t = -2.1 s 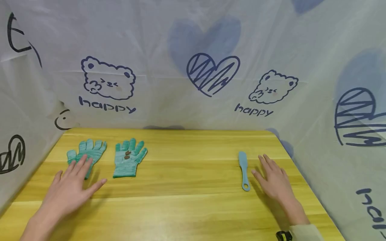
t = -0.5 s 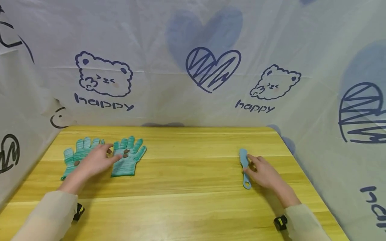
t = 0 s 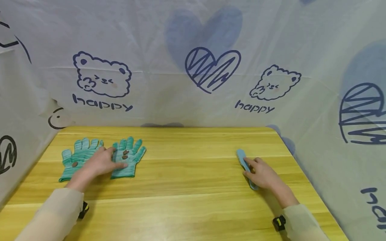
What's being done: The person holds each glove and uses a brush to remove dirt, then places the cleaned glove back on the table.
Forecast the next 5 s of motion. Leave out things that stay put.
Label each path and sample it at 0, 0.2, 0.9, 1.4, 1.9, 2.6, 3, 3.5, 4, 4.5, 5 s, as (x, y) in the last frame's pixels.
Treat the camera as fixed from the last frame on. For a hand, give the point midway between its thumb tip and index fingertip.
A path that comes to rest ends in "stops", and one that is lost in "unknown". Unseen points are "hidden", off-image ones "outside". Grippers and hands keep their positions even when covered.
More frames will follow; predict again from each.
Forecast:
green knitted glove: (127, 158) (126, 158) (126, 160) (125, 161) (123, 160) (119, 157) (121, 155) (131, 148) (150, 145) (165, 146) (174, 145)
light blue brush: (247, 168) (246, 168) (247, 169) (247, 170) (247, 169) (247, 169) (247, 167) (243, 163) (230, 154) (217, 148) (201, 142)
left hand: (124, 154) (124, 155) (124, 156) (124, 154) (117, 152) (113, 151) (116, 148) (121, 141) (139, 138) (157, 139) (165, 138)
right hand: (239, 162) (239, 163) (239, 163) (239, 163) (239, 163) (239, 162) (240, 161) (237, 157) (226, 150) (212, 145) (199, 142)

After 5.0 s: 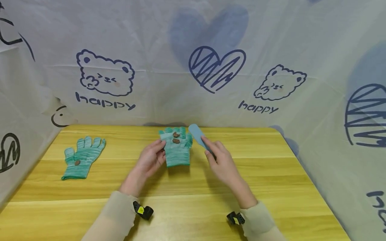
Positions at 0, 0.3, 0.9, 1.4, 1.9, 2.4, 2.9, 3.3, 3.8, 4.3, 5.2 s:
green knitted glove: (177, 145) (182, 147) (185, 149) (184, 149) (183, 149) (185, 150) (186, 150) (185, 149) (186, 149) (183, 147) (183, 146)
left hand: (168, 138) (172, 140) (176, 141) (175, 141) (174, 140) (177, 142) (177, 144) (176, 143) (176, 143) (174, 141) (173, 140)

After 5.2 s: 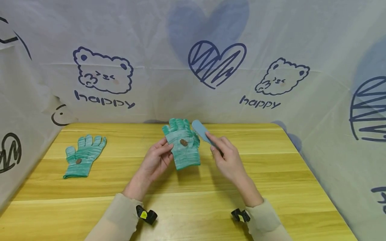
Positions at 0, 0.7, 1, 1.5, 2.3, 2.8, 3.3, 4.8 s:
light blue brush: (208, 138) (207, 141) (209, 137) (198, 146) (208, 140) (206, 138) (190, 150) (200, 144)
right hand: (207, 139) (206, 141) (208, 138) (199, 145) (205, 140) (205, 140) (192, 150) (200, 145)

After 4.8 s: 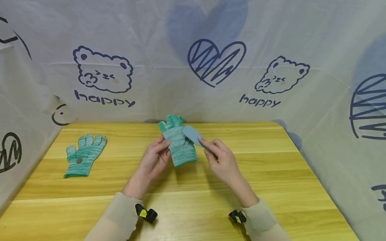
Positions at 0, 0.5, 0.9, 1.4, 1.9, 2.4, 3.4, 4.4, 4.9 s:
green knitted glove: (179, 141) (176, 138) (176, 137) (177, 139) (176, 137) (179, 141) (178, 140) (185, 143) (189, 146)
light blue brush: (201, 143) (204, 142) (205, 139) (199, 144) (206, 141) (199, 142) (210, 135) (200, 143) (200, 145)
left hand: (170, 136) (168, 134) (168, 133) (170, 134) (168, 133) (173, 137) (170, 135) (180, 140) (183, 142)
right hand: (200, 143) (204, 142) (204, 140) (199, 144) (205, 141) (198, 143) (209, 137) (188, 155) (188, 158)

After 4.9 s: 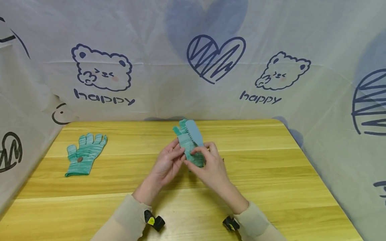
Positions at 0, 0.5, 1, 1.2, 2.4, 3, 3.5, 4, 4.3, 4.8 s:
green knitted glove: (189, 144) (190, 144) (191, 140) (192, 143) (196, 144) (193, 146) (186, 144) (181, 140) stops
light blue brush: (200, 143) (200, 144) (203, 139) (207, 138) (211, 138) (209, 136) (211, 135) (198, 140) (192, 145) (193, 145)
left hand: (184, 140) (185, 142) (186, 141) (187, 144) (188, 148) (187, 145) (182, 145) (178, 139) (176, 137) (175, 137)
right hand: (188, 156) (190, 158) (195, 152) (199, 147) (203, 144) (202, 146) (209, 136) (198, 141) (193, 146) (194, 146)

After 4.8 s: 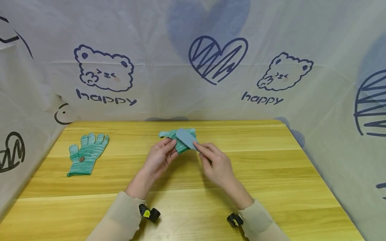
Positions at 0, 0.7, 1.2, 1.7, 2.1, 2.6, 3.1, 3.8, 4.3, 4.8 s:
light blue brush: (195, 146) (199, 141) (215, 133) (198, 141) (195, 143) (198, 141) (202, 139) (211, 136) (197, 141) (197, 142)
right hand: (195, 147) (200, 142) (212, 135) (198, 144) (196, 145) (199, 143) (202, 141) (209, 137) (198, 143) (198, 143)

